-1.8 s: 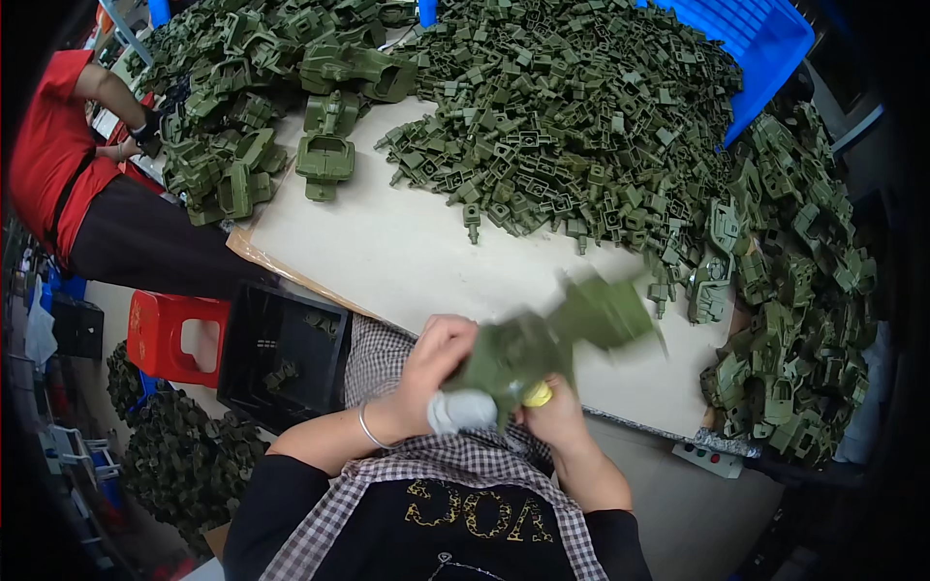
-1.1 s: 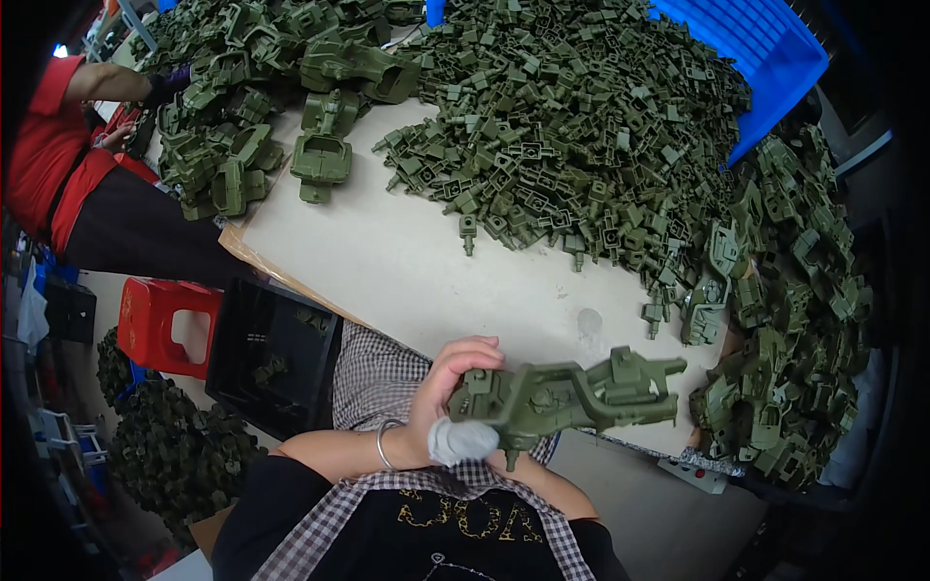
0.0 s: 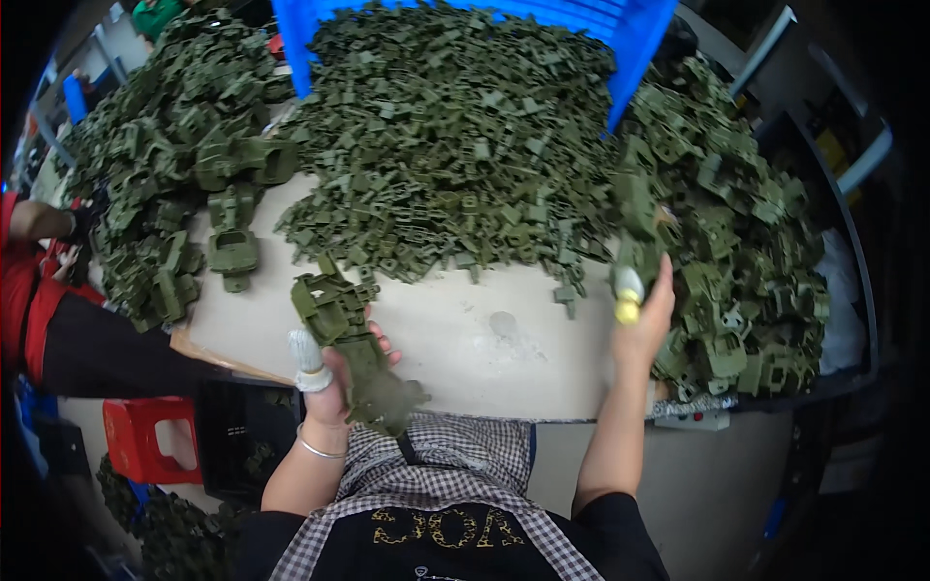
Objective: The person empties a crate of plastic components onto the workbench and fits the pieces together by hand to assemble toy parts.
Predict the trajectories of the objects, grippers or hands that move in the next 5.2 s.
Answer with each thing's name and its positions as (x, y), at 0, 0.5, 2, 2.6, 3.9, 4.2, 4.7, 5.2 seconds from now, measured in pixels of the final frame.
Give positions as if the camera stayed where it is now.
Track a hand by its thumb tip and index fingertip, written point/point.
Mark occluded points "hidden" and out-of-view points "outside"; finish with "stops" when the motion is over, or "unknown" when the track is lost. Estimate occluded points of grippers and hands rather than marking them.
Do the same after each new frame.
green plastic toy body half: (353, 349) (363, 364) (367, 344) (364, 346) (433, 355) (444, 352) (458, 343) (460, 351)
green plastic toy body half: (636, 235) (404, 371) (397, 343) (379, 342) (438, 335) (444, 331) (456, 328) (451, 336)
left hand: (314, 341)/(362, 304) (347, 385)/(385, 321) (377, 343)/(395, 323) (383, 353)/(389, 319) (403, 339)/(422, 288) (385, 345)/(390, 319) (412, 362)/(409, 323) (411, 371)/(409, 327)
right hand: (620, 289)/(659, 258) (420, 446)/(456, 376) (415, 413)/(443, 344) (405, 413)/(444, 327) (486, 366)/(483, 308) (465, 366)/(489, 293) (446, 340)/(439, 292) (437, 379)/(437, 318)

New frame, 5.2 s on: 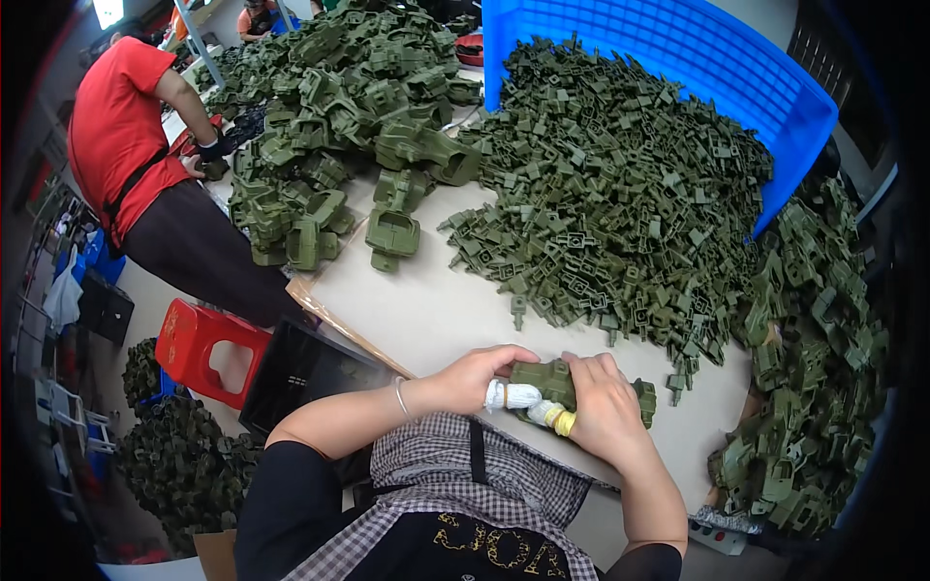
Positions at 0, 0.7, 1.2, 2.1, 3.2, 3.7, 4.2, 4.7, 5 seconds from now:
green plastic toy body half: hidden (773, 295) (709, 289) (472, 373) (514, 350) (505, 438) (495, 479) (509, 454) (479, 363)
green plastic toy body half: hidden hidden hidden (677, 449) (631, 434) stops
small green plastic peg connector: hidden hidden hidden hidden (675, 382) (540, 434) (534, 402) (526, 368) (521, 348)
left hand: (523, 400)/(535, 361) (416, 145)/(411, 106) (496, 333)/(519, 294) (455, 341)/(476, 331) (499, 293)/(544, 306) (514, 459)/(531, 393) (496, 475)/(516, 453) (518, 454)/(530, 457) (438, 400)/(465, 383)
right hand: (545, 415)/(567, 362) (739, 327)/(777, 309) (697, 361)/(736, 339) (678, 420)/(705, 392) (672, 411)/(692, 380) (543, 443)/(549, 431) (533, 479)/(535, 460) (532, 462)/(541, 453) (536, 383)/(548, 365)

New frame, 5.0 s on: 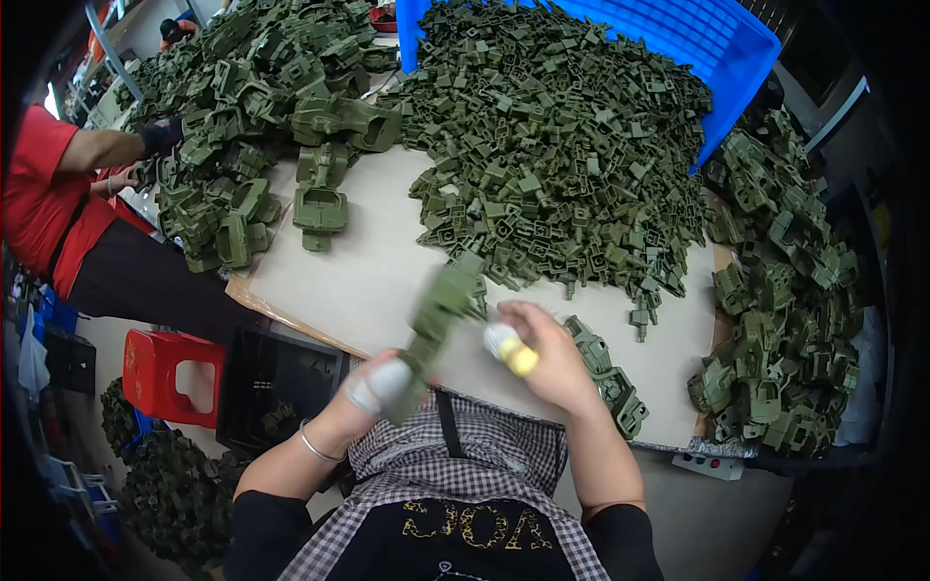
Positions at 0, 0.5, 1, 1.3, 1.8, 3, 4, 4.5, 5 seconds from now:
green plastic toy body half: (433, 331) (410, 304) (542, 382) (562, 385) (529, 334) (473, 340) (457, 312) (445, 339) (495, 354)
green plastic toy body half: (607, 378) (607, 378) (607, 378) (607, 378) (607, 378) (521, 342) (492, 311) (466, 332) (505, 337)
small green plastic peg connector: (474, 308) (445, 275) hidden hidden hidden hidden hidden hidden hidden
small green plastic peg connector: hidden (486, 354) (510, 443) hidden hidden hidden hidden hidden hidden
left hand: (397, 378)/(422, 355) (369, 343)/(414, 327) (496, 436)/(475, 350) (522, 435)/(493, 367) (475, 384)/(471, 335) (455, 358)/(502, 294) (471, 325)/(483, 302) (455, 329)/(468, 292) (522, 365)/(532, 324)
right hand: (496, 343)/(506, 322) (501, 381)/(498, 348) (481, 421)/(483, 381) (473, 425)/(484, 389) (490, 389)/(491, 377) (502, 423)/(573, 356) (492, 386)/(537, 323) (504, 402)/(524, 337) (535, 386)/(548, 319)

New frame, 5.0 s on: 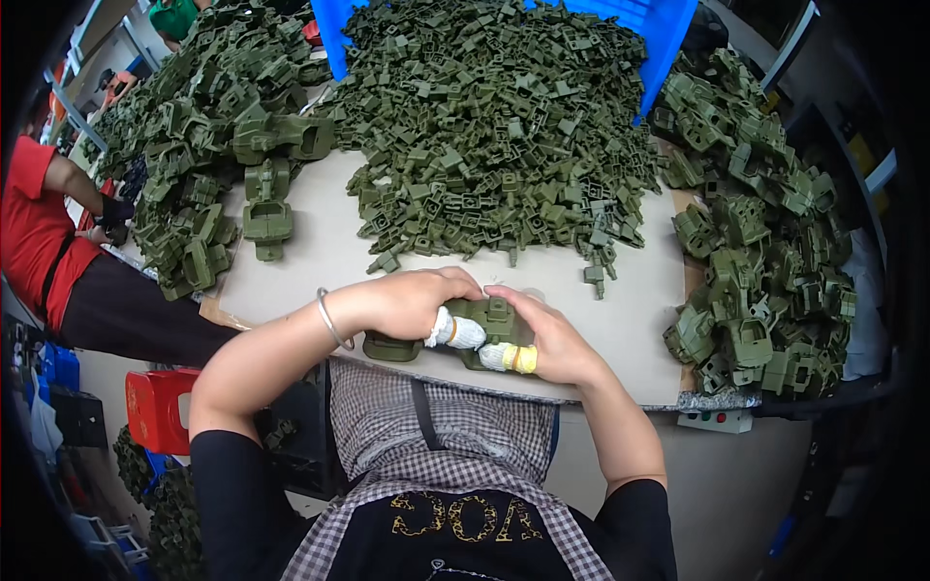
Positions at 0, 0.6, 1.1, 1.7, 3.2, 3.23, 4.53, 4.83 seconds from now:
green plastic toy body half: (443, 331) (475, 318) (494, 308) (506, 301) hidden hidden hidden hidden
green plastic toy body half: (448, 312) (478, 296) (496, 289) (506, 283) hidden hidden hidden hidden
green plastic toy body half: hidden hidden hidden hidden (735, 338) (734, 329) (387, 373) (405, 381)
left hand: (469, 337)/(477, 297) (435, 311)/(459, 257) (439, 321)/(439, 285) (453, 332)/(453, 287) (501, 318)/(509, 261) (527, 329)/(535, 263) (352, 321)/(398, 317) (372, 318)/(431, 328)
right hand: (490, 358)/(493, 289) (521, 329)/(522, 276) (473, 313)/(469, 274) (496, 306)/(479, 275) (723, 346)/(759, 345) (722, 350)/(759, 353) (588, 288)/(613, 247) (556, 238)/(570, 208)

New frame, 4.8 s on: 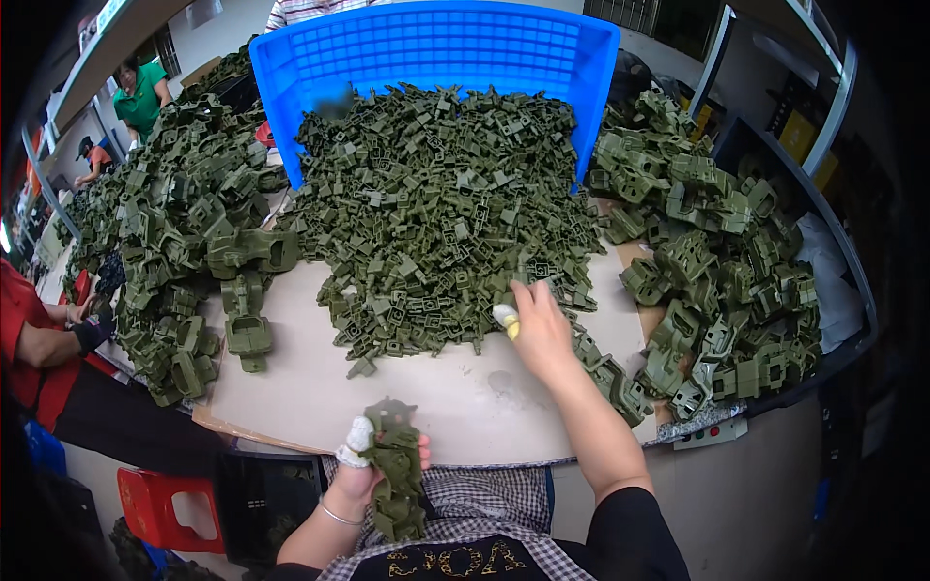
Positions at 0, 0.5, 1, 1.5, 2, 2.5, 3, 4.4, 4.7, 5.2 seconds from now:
green plastic toy body half: (395, 469) (404, 462) (415, 482) (443, 497) (476, 517) (473, 505) (402, 430) (494, 441) (393, 434) (377, 431)
green plastic toy body half: (607, 375) (607, 375) (607, 375) (607, 375) (607, 375) (607, 375) (607, 375) (607, 375) (607, 375) (565, 391)
small green plastic peg connector: hidden (524, 350) (444, 432) hidden hidden hidden (431, 381) (537, 460) (425, 385) hidden
small green plastic peg connector: hidden hidden (494, 354) (494, 354) (494, 354) (494, 354) (495, 354) (484, 484) hidden hidden
left hand: (355, 418)/(410, 419) (365, 405)/(424, 412) (393, 421)/(446, 439) (447, 508)/(442, 446) (476, 541)/(483, 505) (474, 531)/(485, 497) (373, 456)/(413, 448) (456, 500)/(431, 440) (391, 448)/(419, 420) (327, 425)/(387, 396)
right hand: (511, 318)/(519, 289) (538, 357)/(529, 341) (475, 459)/(453, 446) (485, 482)/(477, 464) (497, 504)/(493, 484) (491, 498)/(489, 483) (514, 380)/(519, 358) (450, 480)/(446, 458) (458, 481)/(453, 461) (567, 423)/(597, 380)

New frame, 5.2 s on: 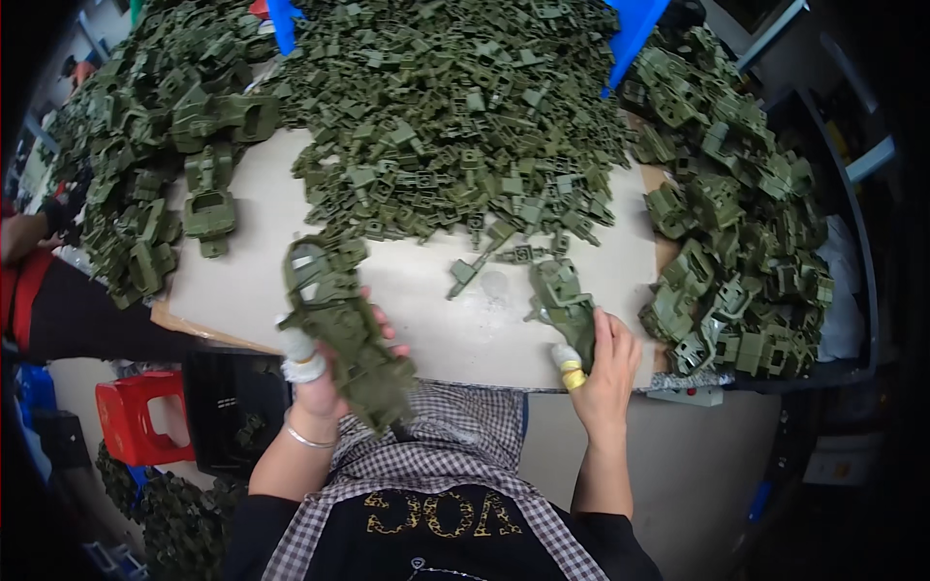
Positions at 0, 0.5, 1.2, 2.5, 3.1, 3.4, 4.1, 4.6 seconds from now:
green plastic toy body half: (346, 334) (360, 336) (374, 327) (407, 361) (407, 315) (421, 323) (430, 321) (453, 303)
green plastic toy body half: (567, 312) (421, 328) (416, 319) (436, 352) (413, 295) (428, 304) (436, 303) (453, 282)
left hand: (285, 325)/(363, 289) (377, 334)/(365, 284) (379, 310)/(398, 276) (384, 324)/(427, 295) (291, 290)/(283, 200) (442, 326)/(442, 280) (442, 322)/(443, 281) (387, 308)/(391, 249)
right hand: (565, 350)/(607, 309) (424, 402)/(486, 312) (409, 388)/(453, 306) (422, 347)/(452, 276) (469, 347)/(468, 289) (470, 335)/(475, 276) (479, 334)/(473, 278) (443, 326)/(446, 276)

